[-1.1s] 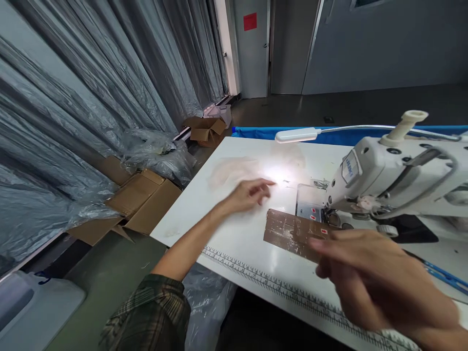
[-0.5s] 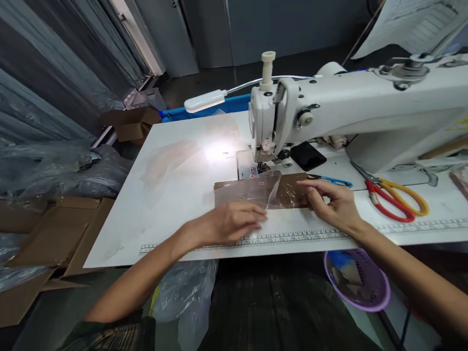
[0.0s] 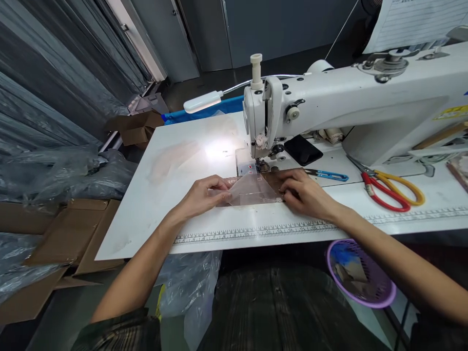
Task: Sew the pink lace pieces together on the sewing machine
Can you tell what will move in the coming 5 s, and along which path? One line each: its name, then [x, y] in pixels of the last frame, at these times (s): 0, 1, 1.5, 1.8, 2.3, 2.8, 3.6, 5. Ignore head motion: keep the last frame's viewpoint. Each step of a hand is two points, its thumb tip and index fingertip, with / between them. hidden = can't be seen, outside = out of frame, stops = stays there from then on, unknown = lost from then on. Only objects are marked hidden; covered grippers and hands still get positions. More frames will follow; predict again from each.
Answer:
sheer pink lace piece: [250, 190] [249, 190] [251, 208] [260, 247] [245, 192] [245, 188] [244, 186] [236, 191]
left hand: [233, 195]/[228, 196] [223, 177]/[211, 176] [265, 195]/[264, 197] [275, 239]/[271, 233] [242, 181]/[236, 181] [232, 167]/[230, 170] [232, 164]/[225, 171] [233, 184]/[229, 172]
right hand: [286, 193]/[280, 194] [276, 181]/[279, 187] [270, 210]/[262, 199] [280, 236]/[262, 211] [271, 204]/[263, 198] [259, 177]/[265, 178] [260, 185]/[261, 184] [253, 184]/[246, 182]

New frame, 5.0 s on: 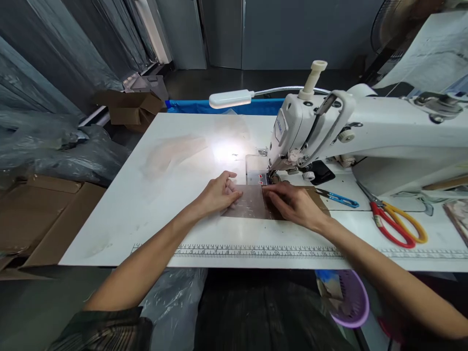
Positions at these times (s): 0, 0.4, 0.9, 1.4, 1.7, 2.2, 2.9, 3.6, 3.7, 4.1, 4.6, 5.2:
sheer pink lace piece: [247, 202] [250, 203] [251, 201] [260, 200] [250, 197] [251, 195] [255, 197] stops
left hand: [245, 194]/[240, 179] [247, 190]/[233, 168] [241, 194]/[237, 177] [262, 201]/[266, 190] [261, 173]/[259, 173] [258, 161]/[256, 167] [260, 224]/[265, 225] [259, 225]/[267, 225] [259, 226]/[266, 225] [263, 232]/[266, 231] [267, 229]/[269, 230] [269, 230]/[269, 229]
right hand: [268, 198]/[259, 193] [275, 198]/[262, 193] [273, 203]/[261, 198] [274, 208]/[262, 204] [276, 196]/[264, 187] [276, 196]/[264, 187] [283, 198]/[267, 192] [285, 197]/[269, 191] [284, 198]/[269, 194] [282, 198]/[268, 195] [282, 198]/[268, 195] [277, 200]/[269, 195]

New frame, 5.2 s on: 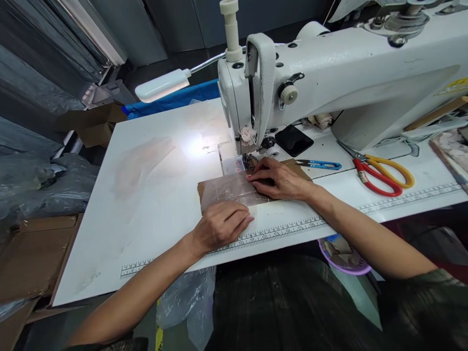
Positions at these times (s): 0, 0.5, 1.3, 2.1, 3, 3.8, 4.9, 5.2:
sheer pink lace piece: [230, 191] [232, 190] [232, 190] [237, 188] [237, 184] [238, 182] [235, 175] [234, 172]
left hand: [250, 219]/[250, 218] [246, 221]/[249, 221] [248, 221]/[251, 220] [247, 184]/[244, 173] [244, 182]/[245, 169] [245, 187]/[247, 180] [242, 173]/[240, 165] [239, 169]/[237, 159]
right hand: [255, 186]/[247, 182] [264, 178]/[248, 176] [265, 190]/[250, 195] [262, 189]/[248, 191] [259, 186]/[246, 185] [260, 185]/[247, 184] [258, 184]/[245, 176] [260, 180]/[247, 171]

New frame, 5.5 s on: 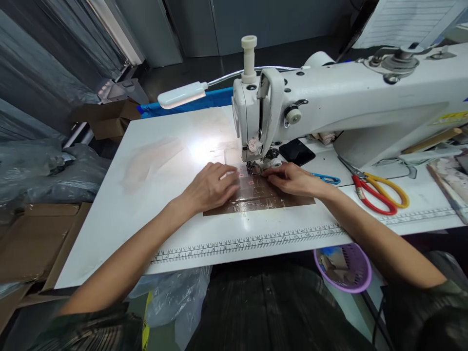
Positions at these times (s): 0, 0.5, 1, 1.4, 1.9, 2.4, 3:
sheer pink lace piece: [240, 178] [239, 182] [237, 177] [236, 176] [234, 174] [233, 168] [230, 161]
left hand: [236, 187]/[239, 178] [245, 204]/[250, 200] [244, 204]/[247, 200] [244, 203]/[248, 194] [243, 198]/[248, 186] [243, 194]/[248, 179] [245, 192]/[247, 175]
right hand: [270, 179]/[260, 180] [263, 186]/[251, 183] [262, 188]/[250, 185] [261, 188]/[249, 181] [261, 187]/[250, 182] [263, 185]/[252, 179] [263, 176]/[259, 176]

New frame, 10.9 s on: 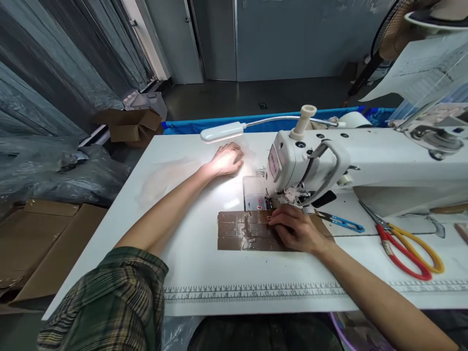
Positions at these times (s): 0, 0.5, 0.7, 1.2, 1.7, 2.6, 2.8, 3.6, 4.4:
sheer pink lace piece: [240, 159] [242, 151] stops
sheer pink lace piece: hidden hidden hidden hidden hidden [169, 179] [175, 180] [197, 203] [252, 234]
left hand: [242, 161]/[243, 159] [249, 148]/[249, 145] [243, 158]/[247, 151] [252, 184]/[251, 175] [196, 170]/[202, 157] [152, 176]/[154, 176] [157, 176]/[156, 173] [225, 209]/[219, 211] [236, 242]/[239, 224]
right hand: [279, 226]/[270, 227] [279, 229]/[271, 230] [277, 231]/[270, 234] [276, 229]/[268, 233] [276, 229]/[268, 233] [276, 229]/[268, 232] [275, 230]/[269, 233] [275, 230]/[267, 233] [263, 227]/[269, 237]

